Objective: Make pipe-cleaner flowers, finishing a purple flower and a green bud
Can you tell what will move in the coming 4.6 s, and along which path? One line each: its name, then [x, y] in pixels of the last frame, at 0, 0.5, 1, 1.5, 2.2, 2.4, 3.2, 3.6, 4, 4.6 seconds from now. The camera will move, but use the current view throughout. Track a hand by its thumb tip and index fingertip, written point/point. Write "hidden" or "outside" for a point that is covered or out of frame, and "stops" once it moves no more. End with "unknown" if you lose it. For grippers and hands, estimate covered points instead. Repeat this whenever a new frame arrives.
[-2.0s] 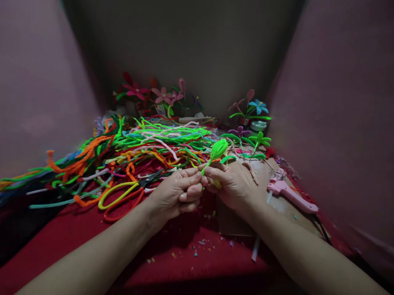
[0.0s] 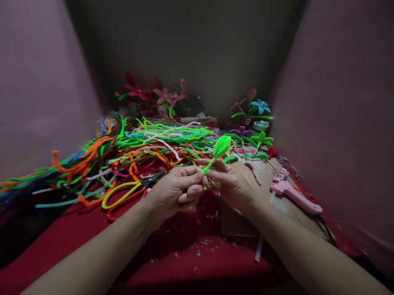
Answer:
green pipe-cleaner bud: [220, 150] [222, 153] [223, 150] [224, 151] [222, 155] [223, 155] [220, 149] [217, 150] [221, 154] [226, 158]
left hand: [205, 174]/[204, 183] [203, 178]/[205, 179] [206, 172]/[203, 182] [206, 176]/[209, 185] [200, 179]/[204, 179] [203, 175]/[201, 184] [204, 178]/[206, 187] [208, 181]/[206, 175] [204, 176]/[201, 185] [202, 176]/[201, 187]
right hand: [207, 173]/[201, 165] [207, 170]/[209, 170] [207, 169]/[207, 173] [207, 174]/[203, 171] [207, 168]/[207, 168] [205, 171]/[207, 170] [207, 176]/[203, 169] [206, 172]/[209, 169] [206, 173]/[205, 175] [208, 172]/[203, 169]

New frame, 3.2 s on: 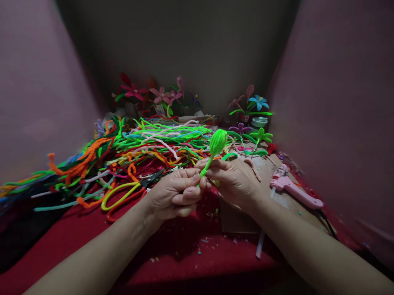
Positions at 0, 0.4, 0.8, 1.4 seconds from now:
green pipe-cleaner bud: [217, 146] [214, 148] [219, 151] [224, 155]
left hand: [202, 176]/[204, 185] [206, 179]/[204, 173] [202, 174]/[199, 184] [200, 174]/[199, 185]

